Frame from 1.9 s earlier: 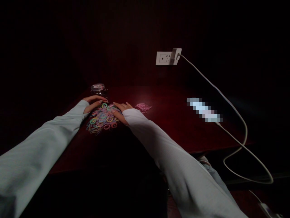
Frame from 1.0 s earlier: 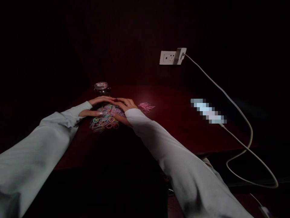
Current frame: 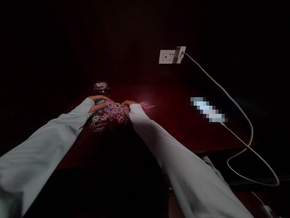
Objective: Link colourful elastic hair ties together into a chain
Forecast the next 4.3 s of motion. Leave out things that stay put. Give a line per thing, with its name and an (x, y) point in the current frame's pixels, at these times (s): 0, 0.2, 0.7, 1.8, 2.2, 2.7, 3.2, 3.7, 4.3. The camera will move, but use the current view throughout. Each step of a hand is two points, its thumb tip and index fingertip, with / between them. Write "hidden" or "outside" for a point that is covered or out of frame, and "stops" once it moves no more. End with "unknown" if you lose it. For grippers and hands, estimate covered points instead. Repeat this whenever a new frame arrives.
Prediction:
left hand: (113, 103)/(112, 103) (113, 101)/(111, 102) (109, 95)/(109, 98) (106, 93)/(112, 97) (109, 96)/(112, 100) (111, 105)/(112, 105) (109, 107)/(111, 106) (112, 102)/(110, 103) (113, 105)/(112, 105)
right hand: (123, 109)/(119, 106) (124, 108)/(120, 107) (120, 110)/(116, 108) (117, 112)/(113, 110) (116, 112)/(112, 112) (116, 110)/(114, 111) (116, 111)/(113, 111) (117, 110)/(115, 112) (121, 107)/(119, 109)

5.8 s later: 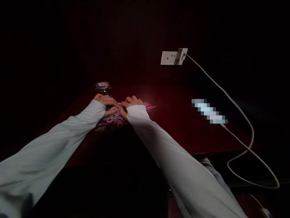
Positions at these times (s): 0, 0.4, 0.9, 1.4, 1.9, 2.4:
pink hair tie: hidden hidden hidden (121, 103) (120, 101) (128, 97)
left hand: (117, 107)/(118, 108) (117, 107)/(118, 108) (118, 108)/(119, 109) (119, 109)/(120, 107) (120, 106)/(118, 103) (119, 107)/(125, 97)
right hand: (119, 107)/(119, 108) (124, 103)/(124, 106) (118, 105)/(122, 108) (122, 102)/(122, 108) (121, 97)/(121, 106) (126, 95)/(128, 104)

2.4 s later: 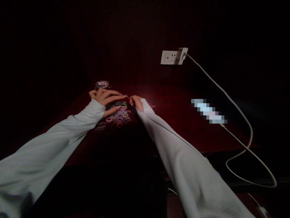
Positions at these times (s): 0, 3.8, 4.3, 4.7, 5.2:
pink hair tie: (128, 97) (134, 100) (131, 96) (141, 96) (151, 96)
left hand: (119, 107)/(125, 97) (124, 113)/(135, 102) (119, 107)/(128, 94) (119, 109)/(128, 97) (120, 107)/(126, 105)

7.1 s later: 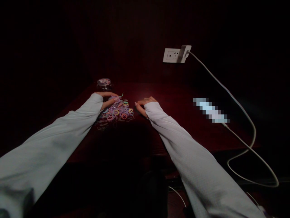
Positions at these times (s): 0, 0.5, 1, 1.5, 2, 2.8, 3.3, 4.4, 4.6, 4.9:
pile of colourful hair ties: (116, 111) (115, 113) (117, 113) (116, 110) (114, 110) (110, 112) stops
left hand: (119, 98)/(119, 98) (116, 103)/(122, 94) (121, 108)/(123, 104) (121, 98)/(120, 98) (122, 97)/(120, 98) (122, 98)/(119, 99) (123, 102)/(123, 100) (117, 96)/(115, 102) (116, 95)/(113, 101) (114, 93)/(111, 99)
right hand: (133, 103)/(136, 111) (132, 104)/(136, 111) (132, 104)/(136, 111) (132, 105)/(136, 111) (124, 109)/(123, 109) (116, 112)/(117, 112) (118, 110)/(117, 110) (124, 97)/(123, 97) (132, 92)/(129, 93) (123, 107)/(122, 106)

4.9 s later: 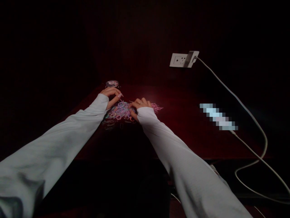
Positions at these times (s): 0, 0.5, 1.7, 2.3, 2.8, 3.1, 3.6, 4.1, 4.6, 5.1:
small pastel hair tie: (122, 99) (116, 92) (120, 97) (124, 101) (124, 101) (124, 101) (124, 101) (124, 102) (124, 102) hidden
left hand: (122, 95)/(119, 101) (114, 87)/(111, 94) (118, 90)/(117, 95) (124, 97)/(123, 101) (124, 97)/(123, 101) (123, 97)/(123, 101) (124, 98)/(123, 101) (123, 97)/(122, 102) (121, 97)/(121, 100) (118, 92)/(116, 96)
right hand: (129, 109)/(128, 108) (130, 107)/(128, 102) (124, 105)/(120, 102) (123, 104)/(124, 106) stops

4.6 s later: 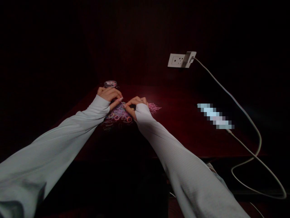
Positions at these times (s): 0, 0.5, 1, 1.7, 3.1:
left hand: (120, 98)/(120, 101) (117, 93)/(115, 96) (123, 100)/(121, 103) (124, 103)/(123, 105) (125, 106)/(123, 107)

